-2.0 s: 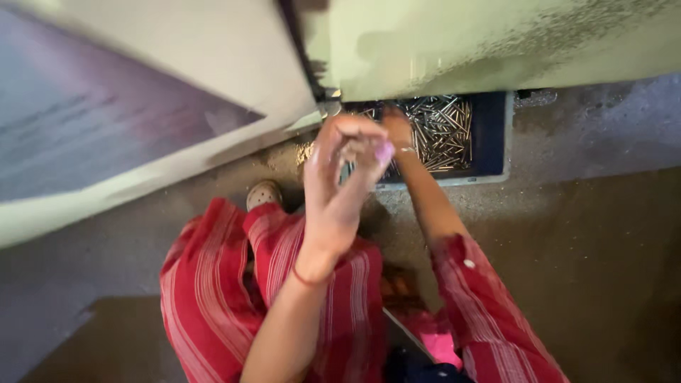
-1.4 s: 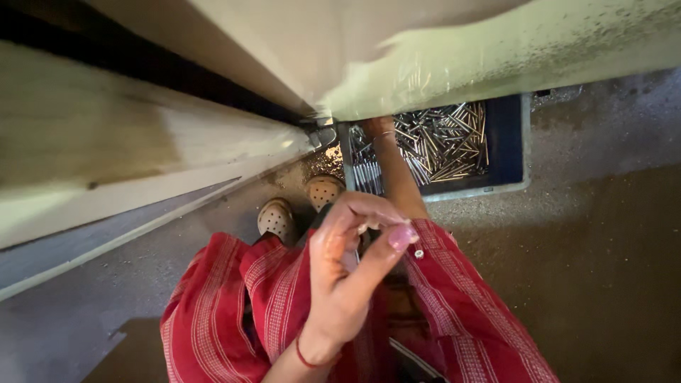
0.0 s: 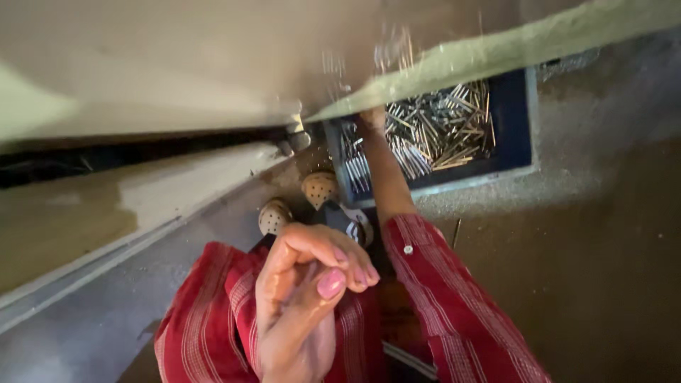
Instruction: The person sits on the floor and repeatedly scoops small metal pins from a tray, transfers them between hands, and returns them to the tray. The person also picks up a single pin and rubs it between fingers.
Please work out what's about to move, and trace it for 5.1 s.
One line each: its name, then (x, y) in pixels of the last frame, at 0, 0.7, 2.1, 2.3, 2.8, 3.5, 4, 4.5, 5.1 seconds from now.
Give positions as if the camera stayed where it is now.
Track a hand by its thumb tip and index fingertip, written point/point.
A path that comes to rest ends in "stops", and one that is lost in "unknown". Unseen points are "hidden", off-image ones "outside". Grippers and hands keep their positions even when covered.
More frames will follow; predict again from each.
bundle of metal pins: hidden hidden (481, 118) (476, 124) (478, 125) (464, 139) (493, 136) (470, 153) outside
left hand: (337, 273)/(334, 259) (349, 272)/(346, 258) (359, 227)/(364, 224) (373, 235)/(378, 232) (360, 227)/(368, 226) (362, 224)/(369, 218) (355, 218)/(365, 215) (374, 208)/(381, 203) (431, 309)/(538, 302)
right hand: (350, 86)/(358, 62) (346, 86)/(352, 62) (482, 91)/(481, 96) (455, 124)/(460, 127) (476, 95)/(477, 104) (447, 156)/(456, 151) (483, 98)/(484, 104) (448, 151)/(456, 154) outside

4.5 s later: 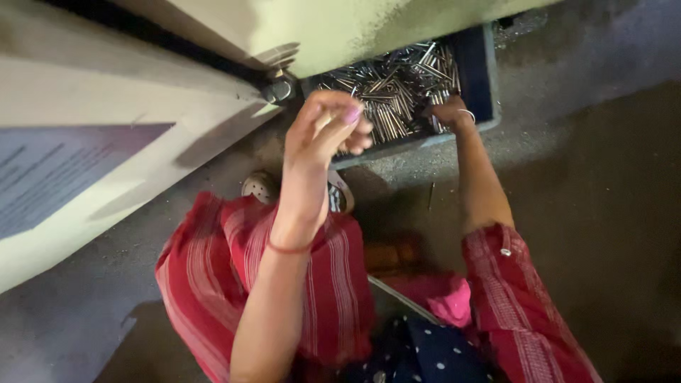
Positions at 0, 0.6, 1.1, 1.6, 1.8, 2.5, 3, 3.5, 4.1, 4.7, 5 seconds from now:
bundle of metal pins: (438, 113) (517, 298) outside outside outside outside outside outside outside outside outside
left hand: (348, 115)/(354, 116) (399, 198)/(487, 188) (381, 376)/outside (385, 366)/outside (385, 361)/outside (389, 364)/outside outside outside (399, 356)/(468, 338) (396, 342)/(462, 336) (395, 323)/(452, 312)
right hand: (419, 112)/(426, 116) (449, 277)/(478, 282) outside outside outside outside outside outside outside outside outside

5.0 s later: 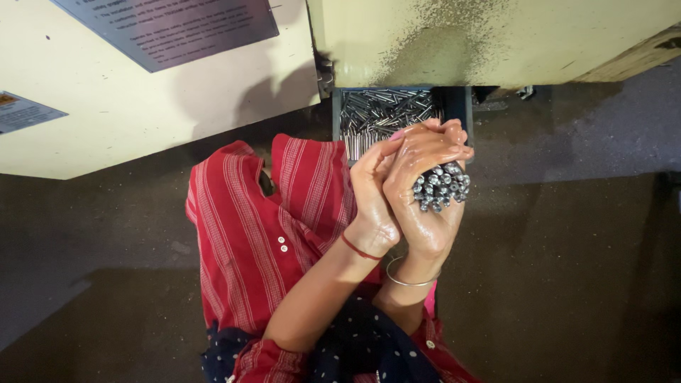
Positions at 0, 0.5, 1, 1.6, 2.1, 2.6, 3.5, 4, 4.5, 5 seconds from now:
bundle of metal pins: (441, 186) (436, 190) (435, 192) (420, 183) (418, 177) (480, 119) hidden hidden hidden hidden
left hand: (392, 140)/(428, 128) (390, 140)/(429, 127) (391, 135)/(426, 130) (375, 135)/(404, 133) (395, 129)/(433, 121) (375, 88)/(374, 79) (386, 75)/(385, 70) (377, 60)/(374, 54) stops
right hand: (463, 133)/(460, 137) (461, 136)/(458, 141) (459, 135)/(462, 150) (450, 131)/(442, 135) (454, 127)/(446, 132) (515, 97)/(510, 106) (338, 102)/(341, 94) (339, 129)/(348, 128) (366, 135)/(375, 139) (363, 143)/(368, 139)

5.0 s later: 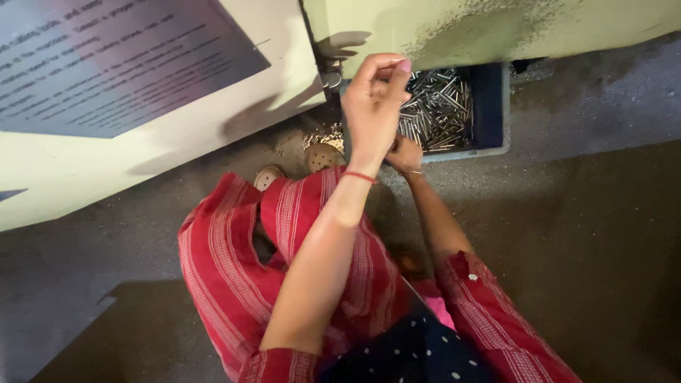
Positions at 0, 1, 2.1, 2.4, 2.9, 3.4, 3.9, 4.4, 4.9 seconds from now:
left hand: (402, 68)/(400, 59) (328, 107)/(353, 117) (342, 121)/(360, 136) (348, 125)/(366, 135) (354, 118)/(369, 130) (383, 104)/(390, 97) (389, 97)/(401, 86) (388, 107)/(394, 94) (410, 92)/(419, 79)
right hand: (380, 142)/(385, 135) (355, 74)/(360, 55) (357, 74)/(361, 63) (360, 66)/(364, 59) (358, 73)/(363, 69) (360, 69)/(366, 64) (360, 69)/(366, 58) (360, 67)/(366, 61) (368, 88)/(372, 75)

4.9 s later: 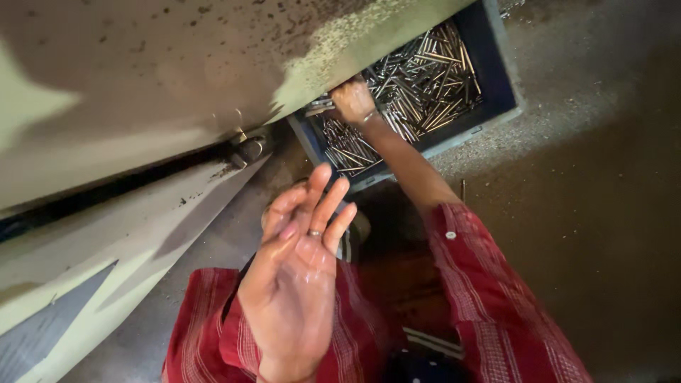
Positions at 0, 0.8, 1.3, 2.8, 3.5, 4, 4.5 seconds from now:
bundle of metal pins: (325, 104) (389, 123) (423, 104) (438, 109) (432, 265) (346, 240) (285, 282)
left hand: (284, 232)/(300, 192) (337, 145)/(346, 132) (328, 146)/(337, 133) (327, 145)/(338, 131) (332, 275)/(407, 216) (172, 226)/(265, 157) (158, 246)/(177, 167)
right hand: (325, 96)/(324, 78) (376, 141)/(387, 121) (431, 67)/(423, 69) (425, 120)/(448, 106) (382, 242)/(416, 220) (298, 222)/(350, 172) (216, 291)/(253, 264)

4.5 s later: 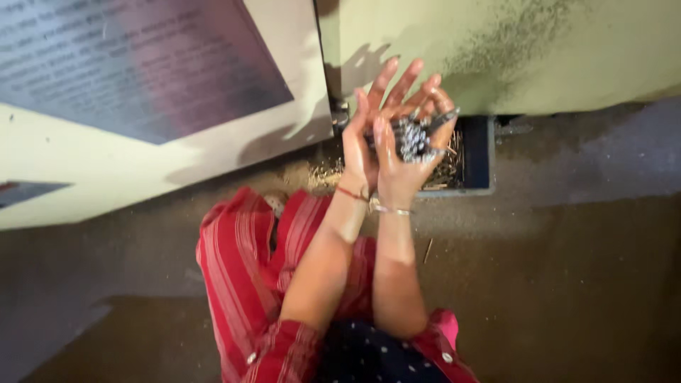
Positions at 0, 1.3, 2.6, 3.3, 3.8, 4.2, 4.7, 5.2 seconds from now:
bundle of metal pins: (410, 138) (395, 160) (405, 159) (414, 157) (423, 157) (427, 159) (434, 154) (437, 156)
left hand: (353, 92)/(394, 61) (365, 93)/(395, 63) (370, 96)/(403, 70) (379, 98)/(447, 95) (390, 104)/(430, 120) (390, 105)/(433, 127) (403, 112)/(443, 122) (402, 103)/(433, 120)
right hand: (376, 124)/(425, 105) (355, 127)/(379, 123) (366, 127)/(391, 129) (445, 117)/(433, 120) (439, 123)/(438, 117) (439, 123)/(445, 125) (442, 126)/(449, 123) (445, 123)/(454, 124)

